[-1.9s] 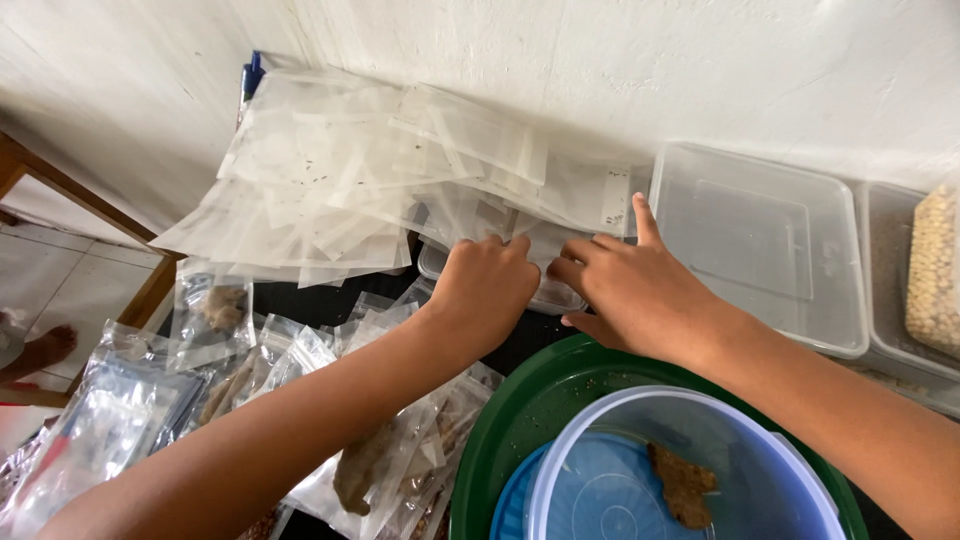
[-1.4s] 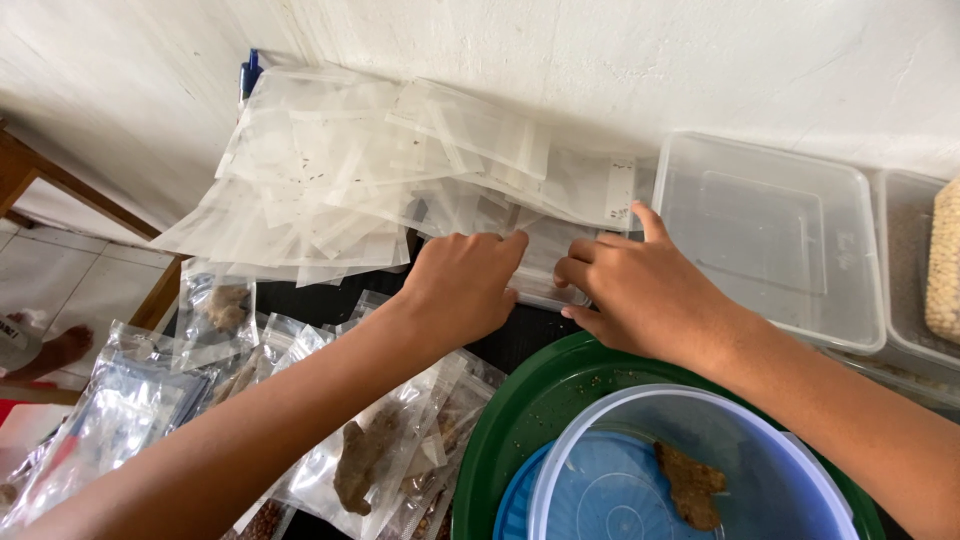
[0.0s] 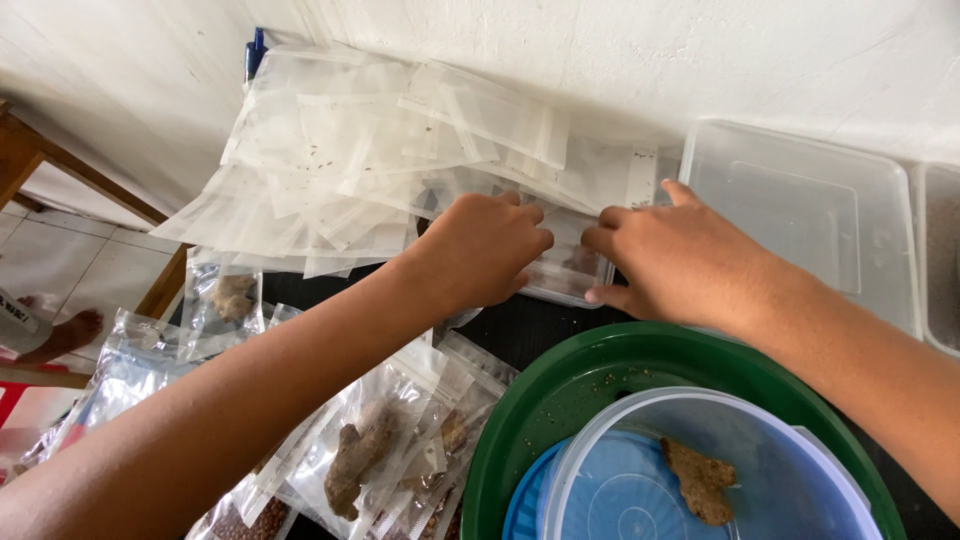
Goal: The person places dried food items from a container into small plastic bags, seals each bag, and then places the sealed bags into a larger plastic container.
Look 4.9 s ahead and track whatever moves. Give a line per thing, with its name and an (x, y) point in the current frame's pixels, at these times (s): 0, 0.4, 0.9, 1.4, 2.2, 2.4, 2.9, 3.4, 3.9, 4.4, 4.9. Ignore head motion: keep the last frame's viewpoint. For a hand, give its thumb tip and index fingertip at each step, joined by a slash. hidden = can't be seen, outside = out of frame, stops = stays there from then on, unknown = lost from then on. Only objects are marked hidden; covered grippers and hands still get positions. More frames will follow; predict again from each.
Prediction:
small clear zip bag: (561, 252) (565, 252) (699, 215) outside outside outside outside outside outside outside outside
left hand: (521, 277)/(529, 244) (521, 262)/(521, 251) (683, 294)/(752, 178) unknown
right hand: (595, 298)/(598, 265) (595, 303)/(605, 279) (844, 260)/(832, 266) outside unknown

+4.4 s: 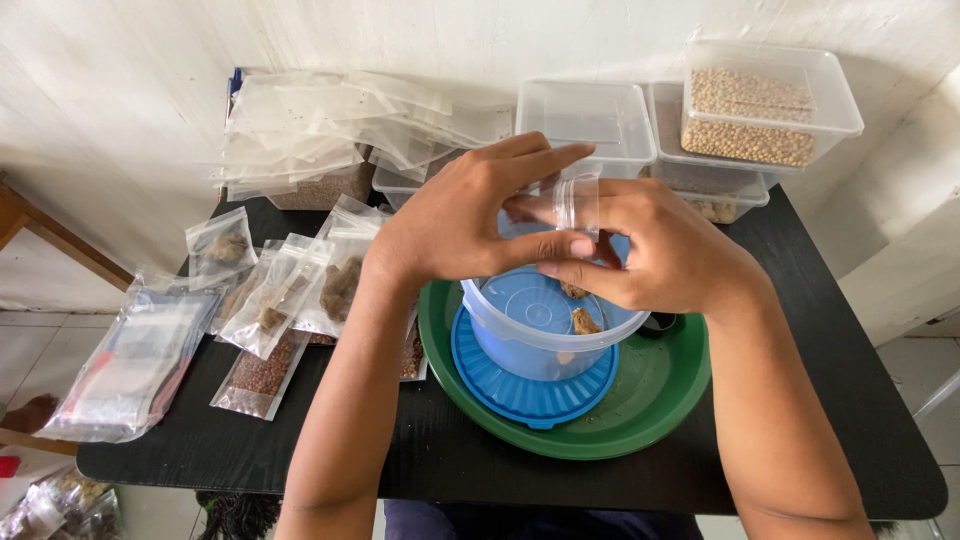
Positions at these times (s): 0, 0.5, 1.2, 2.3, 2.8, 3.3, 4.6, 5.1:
small clear zip bag: (546, 207) (538, 207) (547, 220) (546, 235) (534, 208) (549, 193) (542, 176) (561, 187)
large dried ginger piece: (573, 288) (573, 288) (576, 285) (575, 316) (579, 212) (629, 157) (573, 175) (566, 196)
left hand: (582, 251)/(592, 147) (581, 246)/(565, 182) (591, 239)/(530, 210) (586, 276)/(534, 210) (568, 270)/(532, 181) (578, 248)/(543, 163) (594, 217)/(565, 113) (616, 224)/(587, 118)
right hand: (548, 273)/(516, 210) (576, 246)/(535, 217) (546, 272)/(566, 261) (585, 333)/(578, 314) (578, 194)/(587, 197) (649, 141)/(662, 131) (613, 170)/(618, 153) (599, 185)/(592, 178)

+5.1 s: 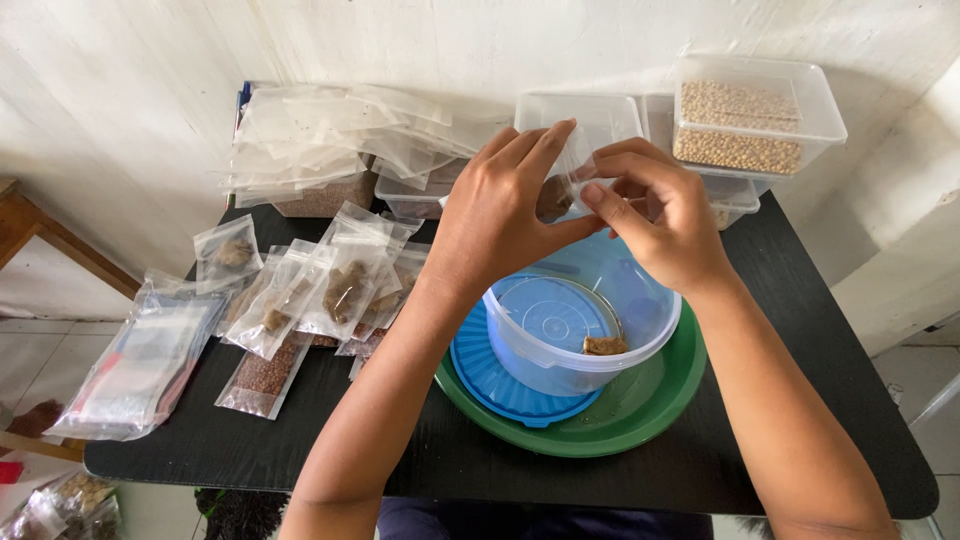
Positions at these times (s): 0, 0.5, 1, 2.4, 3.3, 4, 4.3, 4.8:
small clear zip bag: (549, 189) (549, 197) (564, 208) (598, 217) (583, 210) (573, 209) (559, 196) (564, 209)
large dried ginger piece: (554, 197) (552, 203) (570, 214) (601, 219) (591, 209) (578, 213) (567, 204) (577, 214)
left hand: (601, 223)/(572, 124) (597, 220)/(578, 125) (585, 174)/(580, 130) (599, 178)/(597, 178) (586, 164)/(590, 162) (595, 175)/(593, 175) (566, 157)/(564, 169) (599, 171)/(601, 166)
right hand: (584, 186)/(578, 180) (593, 178)/(576, 194) (612, 171)/(604, 180) (612, 171)/(614, 174) (615, 162)/(612, 163) (603, 167)/(604, 171) (607, 166)/(610, 168) (611, 165)/(603, 171)

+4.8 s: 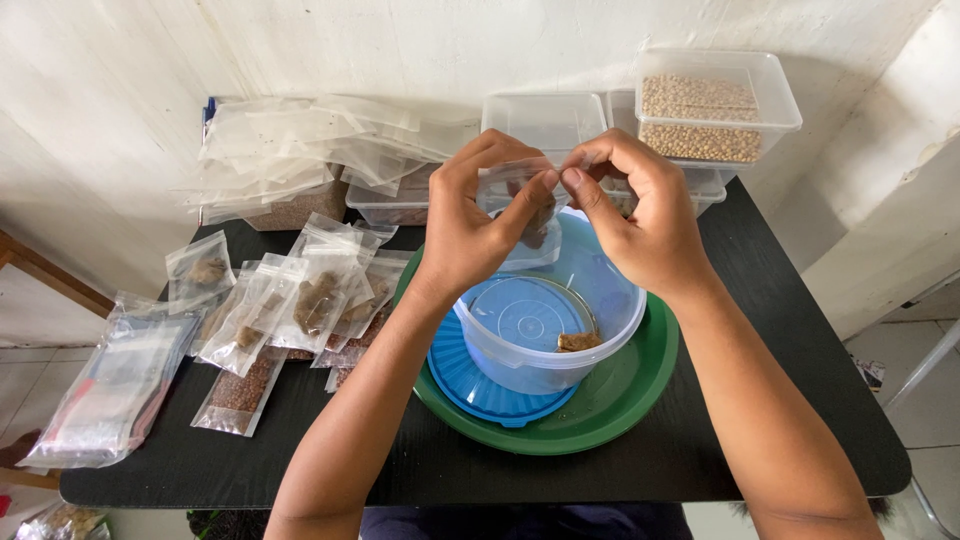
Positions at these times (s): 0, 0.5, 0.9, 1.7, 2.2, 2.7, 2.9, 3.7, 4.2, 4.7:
small clear zip bag: (522, 213) (533, 215) (539, 202) (543, 211) (539, 211) (538, 208) (540, 206) (531, 184) (514, 184) (337, 247)
large dried ginger piece: (535, 218) (540, 220) (542, 208) (544, 219) (540, 218) (537, 218) (538, 215) (529, 199) (512, 202) (337, 254)
left hand: (553, 174)/(555, 169) (561, 171)/(552, 168) (560, 184)/(551, 182) (555, 175)/(550, 143) (552, 169)/(523, 193) (549, 175)/(531, 185) (551, 176)/(535, 189) (545, 178)/(530, 149) (519, 186)/(502, 150) (309, 235)/(284, 199)
right hand: (564, 168)/(558, 173) (573, 157)/(567, 169) (573, 172)/(570, 168) (559, 172)/(553, 187) (559, 172)/(558, 188) (541, 187)/(551, 186) (541, 186)/(554, 188) (547, 218)/(555, 204) (550, 187)/(550, 213) (364, 246)/(387, 267)

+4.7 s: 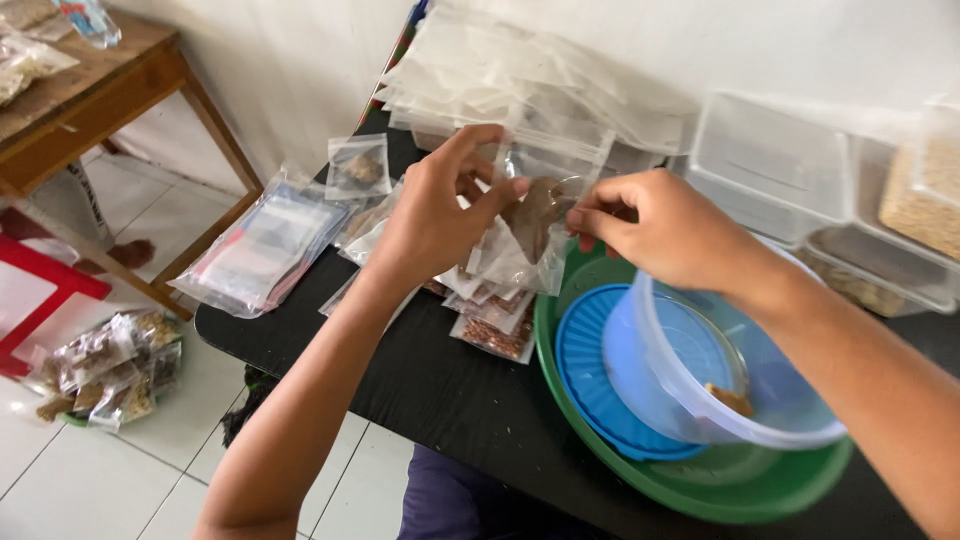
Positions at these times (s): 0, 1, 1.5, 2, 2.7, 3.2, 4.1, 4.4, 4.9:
small clear zip bag: (540, 207) (483, 197) (492, 217) (445, 233) stops
large dried ginger piece: (535, 214) (479, 208) (490, 228) hidden hidden hidden (430, 241) stops
small clear zip bag: (638, 123) (638, 123) (638, 123) (638, 123) (642, 132) (647, 118) (870, 107) outside outside
left hand: (520, 185)/(503, 136) (479, 191)/(466, 154) (507, 198)/(493, 189) (585, 174)/(582, 158) (618, 156)/(630, 132) (625, 112)/(631, 110) (768, 112)/(749, 59) (846, 117)/(846, 120) (882, 199)/(864, 213)
right hand: (569, 217)/(581, 248) (527, 212)/(553, 231) (611, 227)/(630, 249) (672, 176)/(684, 174) (649, 158)/(663, 143) (679, 132)/(675, 110) (957, 129)/(918, 152) outside (924, 208)/(890, 228)

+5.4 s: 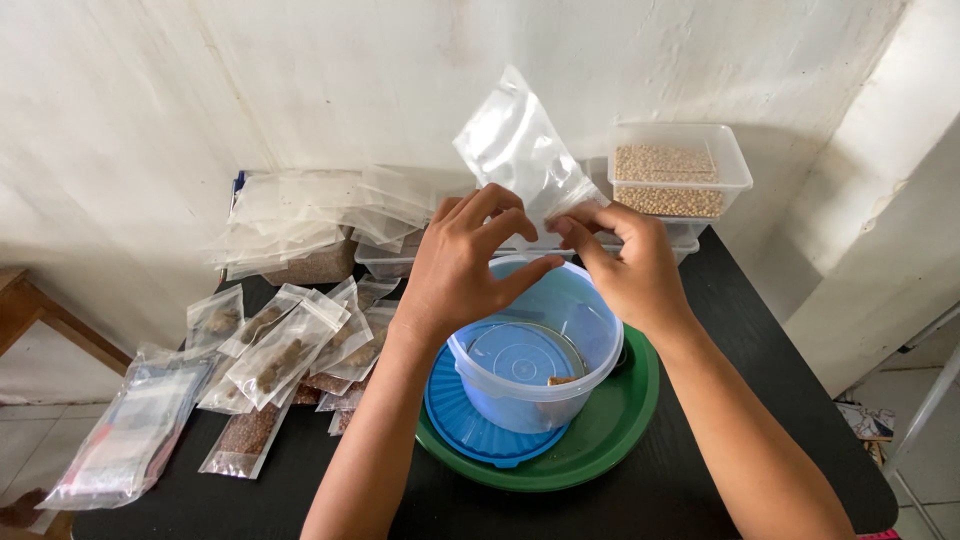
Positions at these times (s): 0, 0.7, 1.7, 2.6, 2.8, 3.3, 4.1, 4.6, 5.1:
small clear zip bag: (525, 158) (566, 228) (546, 264) (514, 274) (527, 275) (525, 277) (529, 278) (478, 253) (487, 295)
left hand: (553, 259)/(533, 240) (536, 259)/(530, 258) (567, 337)/(570, 201) (547, 322)/(534, 213) (556, 325)/(552, 225) (553, 319)/(546, 238) (556, 317)/(554, 240) (507, 280)/(502, 220) (532, 324)/(525, 246)
right hand: (550, 224)/(551, 237) (540, 242)/(550, 249) (568, 268)/(580, 281) (546, 306)/(511, 281) (525, 317)/(557, 303) (510, 321)/(552, 321) (525, 328)/(541, 318) (558, 265)/(543, 261) (548, 390)/(518, 377)

